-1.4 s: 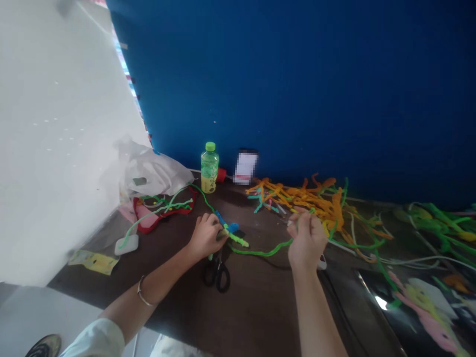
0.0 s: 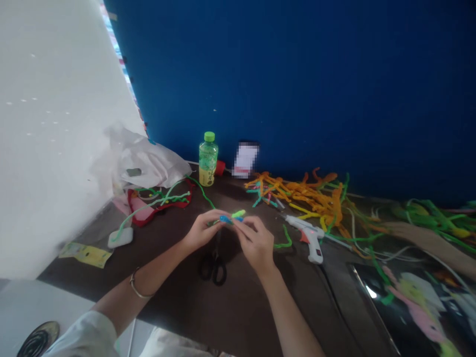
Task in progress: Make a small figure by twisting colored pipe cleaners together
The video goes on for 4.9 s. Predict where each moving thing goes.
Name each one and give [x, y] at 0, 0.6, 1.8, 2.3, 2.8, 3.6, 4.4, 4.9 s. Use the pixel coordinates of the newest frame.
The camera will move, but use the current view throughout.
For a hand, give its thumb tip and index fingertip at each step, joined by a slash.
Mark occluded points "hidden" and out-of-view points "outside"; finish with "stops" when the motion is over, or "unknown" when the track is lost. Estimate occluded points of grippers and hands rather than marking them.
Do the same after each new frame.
blue, yellow and green pipe cleaner figure: [227, 219] [228, 220] [226, 222] [229, 243] [229, 246] [231, 259] [221, 234] [220, 226]
long green pipe cleaner: [278, 246] [276, 242] [281, 253] [276, 218] [257, 198] [236, 226] [241, 186] [232, 214]
left hand: [225, 223]/[230, 220] [224, 224]/[226, 221] [226, 222]/[226, 225] [228, 233]/[226, 236] [227, 242]/[227, 236] [232, 250]/[233, 247] [228, 225]/[224, 227] [221, 216]/[223, 215]
right hand: [238, 226]/[231, 218] [235, 228]/[229, 223] [236, 226]/[230, 226] [233, 232]/[233, 235] [235, 235]/[236, 237] [234, 239]/[235, 236] [220, 220]/[220, 223] [235, 213]/[233, 217]

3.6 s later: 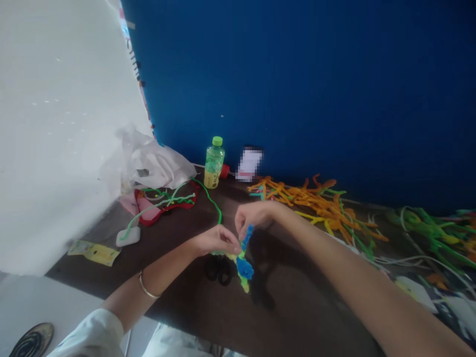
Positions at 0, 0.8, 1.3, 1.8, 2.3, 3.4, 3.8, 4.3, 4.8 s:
blue, yellow and green pipe cleaner figure: [239, 260] [228, 235] [227, 228] [227, 231] [233, 256] [228, 228] stops
long green pipe cleaner: [242, 228] [249, 190] [240, 217] [239, 220] [241, 226] [272, 202] [237, 216] [278, 215] [258, 201]
left hand: [240, 251]/[240, 249] [236, 227]/[231, 229] [229, 218]/[230, 217] [229, 219]/[230, 223] [240, 247]/[238, 246] [233, 219]/[230, 221] stops
right hand: [242, 241]/[241, 238] [229, 222]/[228, 224] [243, 215]/[241, 220] [245, 218]/[241, 223] [244, 235]/[242, 230] [234, 215]/[231, 219] [240, 214]/[237, 219] [234, 213]/[228, 217] [238, 215]/[231, 218]

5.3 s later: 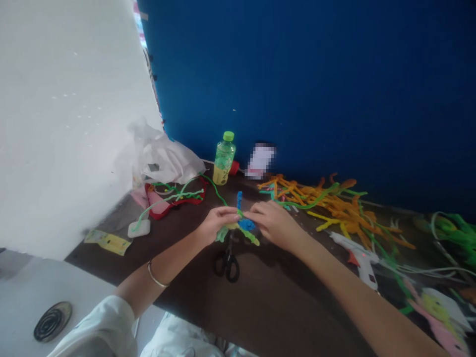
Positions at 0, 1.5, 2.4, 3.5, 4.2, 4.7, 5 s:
blue, yellow and green pipe cleaner figure: [237, 225] [234, 229] [238, 256] [235, 230] [235, 248] [233, 226] [233, 224]
long green pipe cleaner: [289, 204] [250, 216] [250, 238] [247, 215] [247, 213] [238, 208] [240, 207]
left hand: [240, 217]/[239, 213] [239, 221]/[239, 220] [247, 247]/[247, 245] [238, 219]/[239, 218] [247, 240]/[247, 239] [238, 213]/[237, 214] [235, 212]/[235, 212]
right hand: [258, 220]/[243, 216] [252, 213]/[250, 218] [252, 237]/[251, 234] [253, 217]/[252, 220] [247, 229]/[243, 223] [244, 205]/[241, 208] [248, 207]/[242, 209]

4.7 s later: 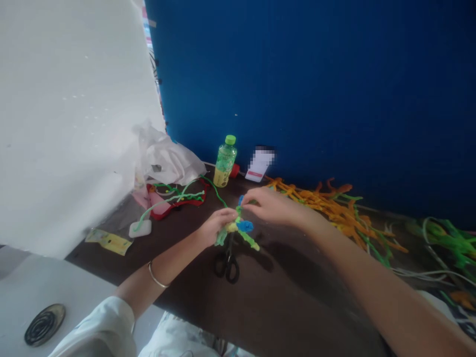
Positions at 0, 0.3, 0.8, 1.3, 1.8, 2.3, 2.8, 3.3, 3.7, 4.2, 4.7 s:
blue, yellow and green pipe cleaner figure: [234, 227] [234, 225] [237, 252] [236, 241] [235, 229] [236, 244] [239, 237] [240, 235] [233, 242] [232, 249] [233, 232]
long green pipe cleaner: [239, 209] [242, 209] [250, 234] [246, 227] [245, 209] [246, 225] [246, 220] [244, 215] [244, 224] [246, 229] [238, 211]
left hand: [239, 214]/[238, 216] [236, 213]/[236, 213] [246, 242]/[246, 241] [245, 230]/[243, 231] [238, 216]/[238, 217] [241, 230]/[242, 230] [241, 225]/[242, 224] [241, 219]/[244, 220] [239, 225]/[245, 230] [247, 234]/[246, 244] [235, 213]/[238, 216]
right hand: [245, 206]/[242, 210] [250, 208]/[243, 210] [253, 229]/[253, 228] [247, 217]/[245, 218] [253, 207]/[249, 211] [255, 219]/[252, 223] [251, 228]/[258, 233] [249, 219]/[249, 229] [251, 228]/[248, 235] [251, 222]/[246, 225] [249, 213]/[248, 219]

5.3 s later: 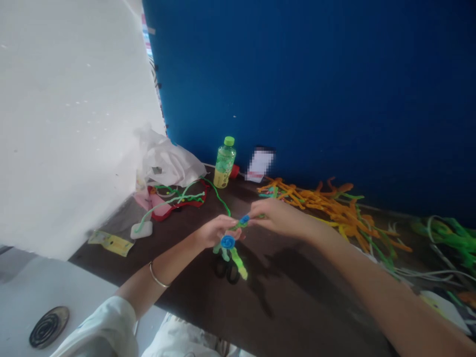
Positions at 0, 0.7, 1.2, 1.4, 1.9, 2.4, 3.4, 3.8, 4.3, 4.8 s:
blue, yellow and green pipe cleaner figure: [227, 244] [228, 242] [233, 230] [232, 231] [230, 237] [231, 244] [230, 235] [229, 243] [230, 237] [229, 229]
long green pipe cleaner: [241, 224] [240, 224] [233, 207] [234, 209] [235, 215] [243, 218] [235, 212] [237, 223] [238, 216] [234, 210]
left hand: [237, 221]/[233, 233] [241, 222]/[239, 229] [232, 210]/[234, 212] [231, 209]/[233, 213] [231, 213]/[229, 219] [241, 226]/[235, 233] [230, 210]/[228, 216] [235, 221]/[226, 229] [236, 217]/[229, 224] [234, 209]/[232, 215]
right hand: [249, 221]/[247, 225] [243, 214]/[246, 221] [246, 215]/[244, 217] [254, 215]/[242, 213] [246, 213]/[241, 215] [246, 212]/[246, 217] [249, 218]/[243, 218] [249, 215]/[244, 221] [246, 210]/[248, 218] [242, 211]/[245, 219]

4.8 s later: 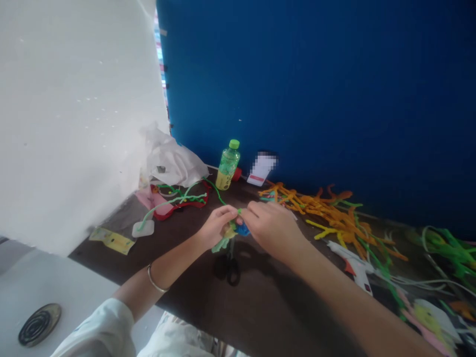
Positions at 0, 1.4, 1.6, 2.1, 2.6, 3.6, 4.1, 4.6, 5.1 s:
blue, yellow and green pipe cleaner figure: [233, 231] [231, 248] [229, 247] [229, 238] [228, 246] [226, 234] [225, 237] [223, 242] [224, 243]
long green pipe cleaner: [239, 212] [247, 228] [245, 224] [239, 213] [240, 225] [233, 206] [236, 213] [240, 222] [244, 224]
left hand: [238, 212]/[236, 217] [246, 227]/[241, 237] [246, 222]/[243, 235] [237, 211]/[239, 221] [237, 222]/[236, 234] [231, 206]/[229, 219] [233, 213]/[236, 220] [238, 222]/[229, 233] [242, 225]/[229, 236]
right hand: [248, 214]/[249, 222] [250, 218]/[250, 222] [250, 216]/[250, 220] [251, 217]/[241, 217] [247, 223]/[245, 225] [241, 206]/[236, 210] [242, 215]/[241, 218] [245, 220]/[244, 221] [248, 214]/[246, 219]

